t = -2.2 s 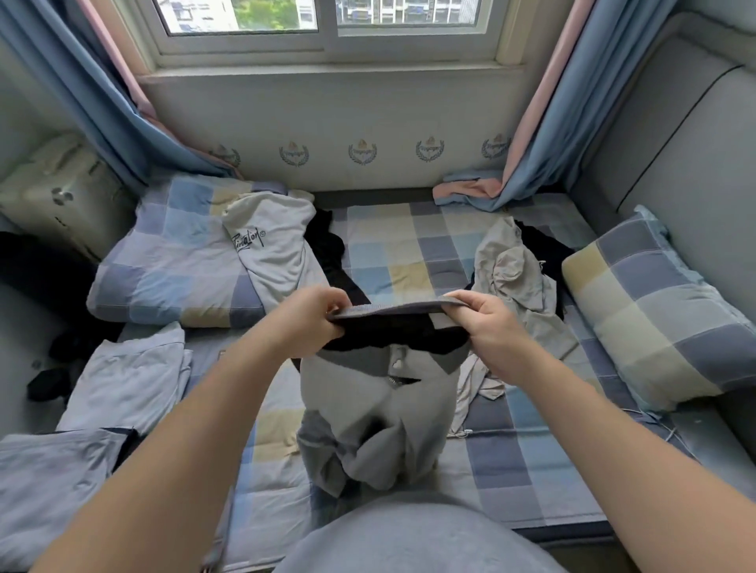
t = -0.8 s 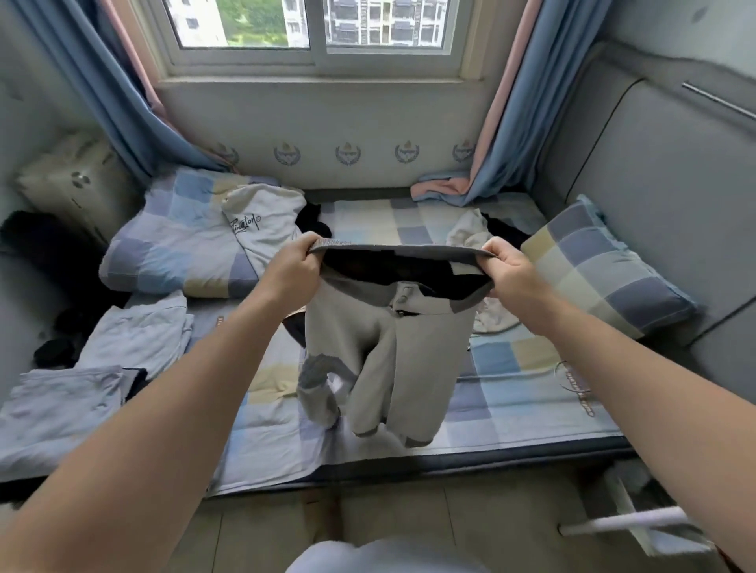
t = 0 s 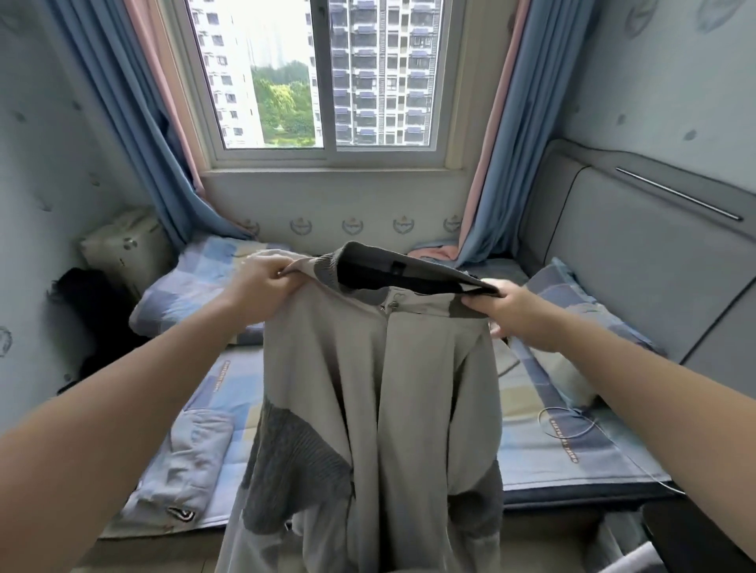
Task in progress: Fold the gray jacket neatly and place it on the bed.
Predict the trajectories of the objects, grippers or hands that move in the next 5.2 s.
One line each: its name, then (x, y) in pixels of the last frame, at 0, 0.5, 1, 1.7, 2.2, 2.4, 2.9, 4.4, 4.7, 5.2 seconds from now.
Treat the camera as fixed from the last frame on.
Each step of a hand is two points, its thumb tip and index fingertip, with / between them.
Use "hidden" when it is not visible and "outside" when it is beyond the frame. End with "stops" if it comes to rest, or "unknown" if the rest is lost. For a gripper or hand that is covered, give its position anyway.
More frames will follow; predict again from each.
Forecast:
gray jacket with knit sleeve panels: (378, 419) (372, 387) (373, 415) (371, 396) (371, 411) (370, 406) (370, 406) (352, 408) (352, 405) (353, 399)
left hand: (300, 274)/(308, 278) (292, 275)/(290, 292) (271, 291)/(269, 305) (320, 249)/(320, 257) (327, 303)/(327, 310) (345, 308)/(334, 298) (354, 406)/(350, 390) (397, 475)/(395, 457) (389, 465)/(392, 462) (402, 462)/(403, 460)
right hand: (457, 298)/(458, 304) (457, 343)/(472, 352) (470, 314)/(473, 325) (423, 257)/(425, 268) (396, 302)/(393, 306) (384, 310)/(395, 299) (385, 390)/(390, 375) (419, 450)/(420, 456) (420, 452)/(424, 453) (453, 445)/(456, 448)

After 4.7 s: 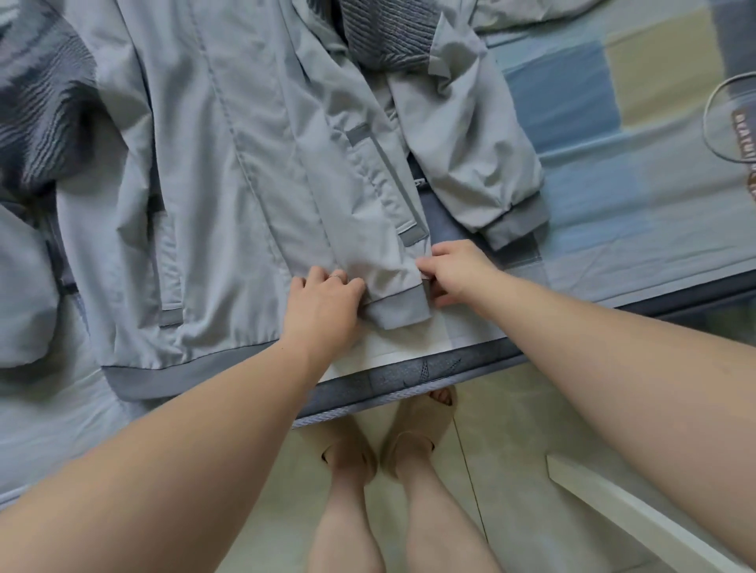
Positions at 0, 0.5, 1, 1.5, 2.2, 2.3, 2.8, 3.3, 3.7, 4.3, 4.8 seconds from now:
gray jacket with knit sleeve panels: (242, 142) (240, 128) (278, 140) (304, 132) (302, 148) (304, 146) (292, 159) (187, 134) (79, 113) outside outside
left hand: (346, 311)/(350, 298) (374, 302)/(376, 288) (278, 347)/(283, 313) (117, 378)/(118, 351) (96, 405)/(110, 393) (104, 413)/(115, 404) outside outside outside outside outside
right hand: (414, 268)/(424, 274) (495, 240)/(505, 248) (384, 309)/(377, 282) (250, 393)/(233, 326) (235, 378)/(225, 368) (229, 391)/(225, 382) (88, 244)/(112, 226) outside outside outside outside

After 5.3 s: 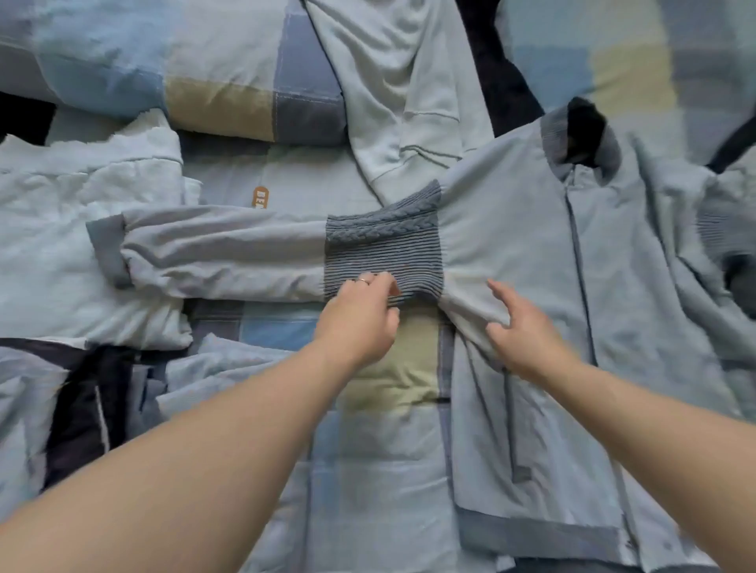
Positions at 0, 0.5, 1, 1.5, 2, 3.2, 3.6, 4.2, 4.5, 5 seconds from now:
gray jacket with knit sleeve panels: (579, 325) (579, 325) (555, 314) (672, 323) (737, 265) (673, 268) (666, 277) (685, 285) (718, 280) (612, 286)
left hand: (393, 308)/(393, 292) (706, 428)/(681, 405) outside outside outside outside outside outside outside outside
right hand: (493, 327)/(489, 283) outside outside outside outside outside outside outside outside outside

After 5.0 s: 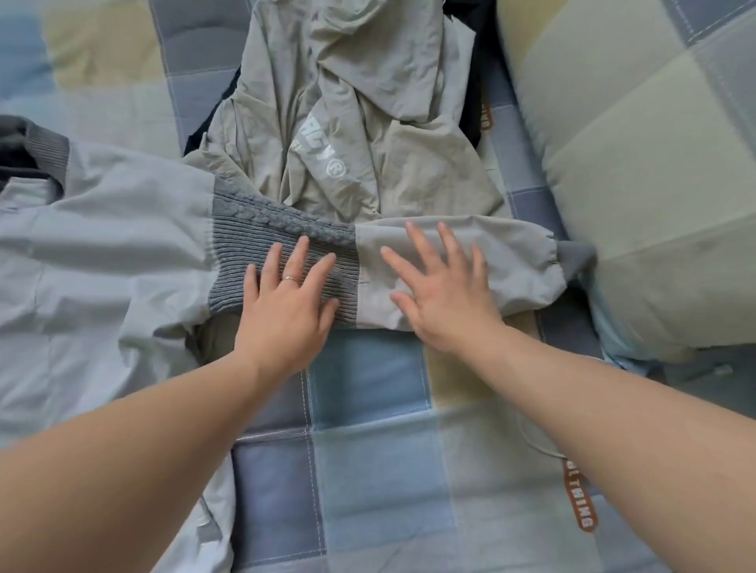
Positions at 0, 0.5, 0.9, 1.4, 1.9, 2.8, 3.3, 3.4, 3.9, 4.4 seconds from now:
gray jacket with knit sleeve panels: (89, 319) (41, 381) (41, 381) (41, 381) (17, 410) (26, 437) outside outside outside outside
left hand: (334, 300)/(328, 258) (226, 286)/(217, 243) (96, 406)/(104, 353) outside/(93, 517) outside outside outside outside outside outside
right hand: (393, 290)/(386, 244) (375, 244)/(397, 196) (176, 357)/(181, 307) (209, 465)/(251, 440) (216, 551)/outside outside outside outside outside outside

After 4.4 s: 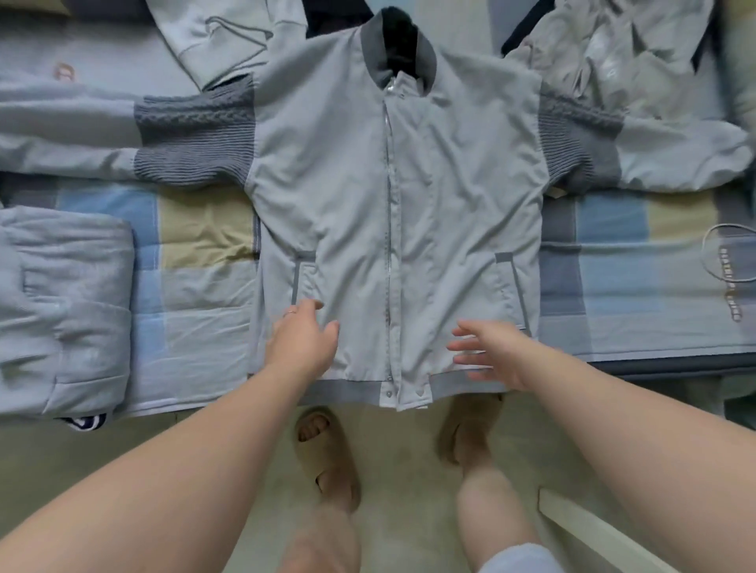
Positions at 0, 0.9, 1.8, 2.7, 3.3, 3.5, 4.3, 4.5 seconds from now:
gray jacket with knit sleeve panels: (396, 219) (471, 161) (454, 177) (144, 97) (132, 89) (249, 140) (295, 163) (308, 165)
left hand: (334, 318)/(317, 304) (637, 202)/(636, 172) (520, 84)/(514, 85) outside outside (39, 83)/(28, 46) (173, 88)/(160, 87) (153, 71)/(143, 62)
right hand: (457, 321)/(449, 337) (715, 159)/(699, 176) (581, 88)/(552, 76) outside (52, 82)/(46, 65) (164, 87)/(167, 58) (265, 90)/(268, 82) (278, 66)/(273, 54)

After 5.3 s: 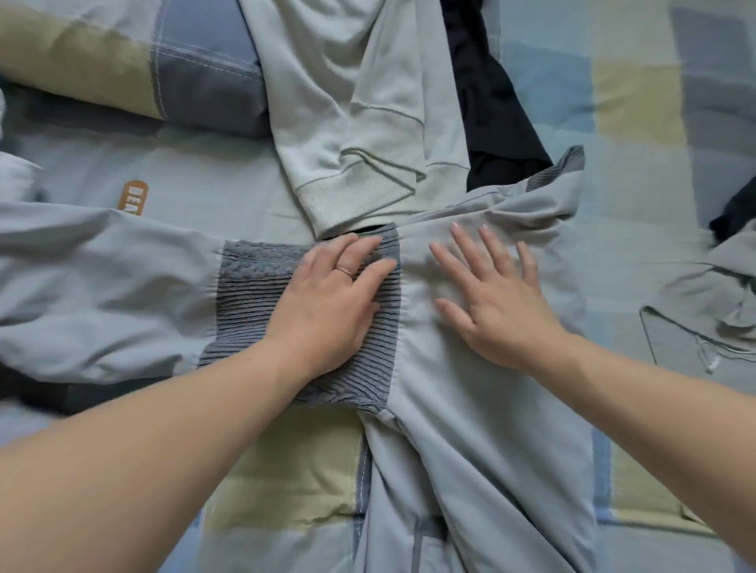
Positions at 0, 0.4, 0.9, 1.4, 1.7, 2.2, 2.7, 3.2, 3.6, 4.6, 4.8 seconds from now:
gray jacket with knit sleeve panels: (472, 396) (472, 396) (472, 396) (470, 426) (488, 475) (473, 442) (460, 423) (467, 443) (467, 443) (373, 317) (404, 312)
left hand: (379, 308)/(392, 259) (418, 320)/(420, 263) (476, 558)/(459, 552) outside outside outside outside (460, 461)/(467, 396) (245, 298)/(225, 242) outside outside
right hand: (437, 298)/(436, 241) (530, 297)/(557, 254) (548, 569)/(555, 484) outside outside outside outside (511, 495)/(533, 421) (420, 333)/(472, 309) outside/(69, 255) (15, 254)/(72, 256)

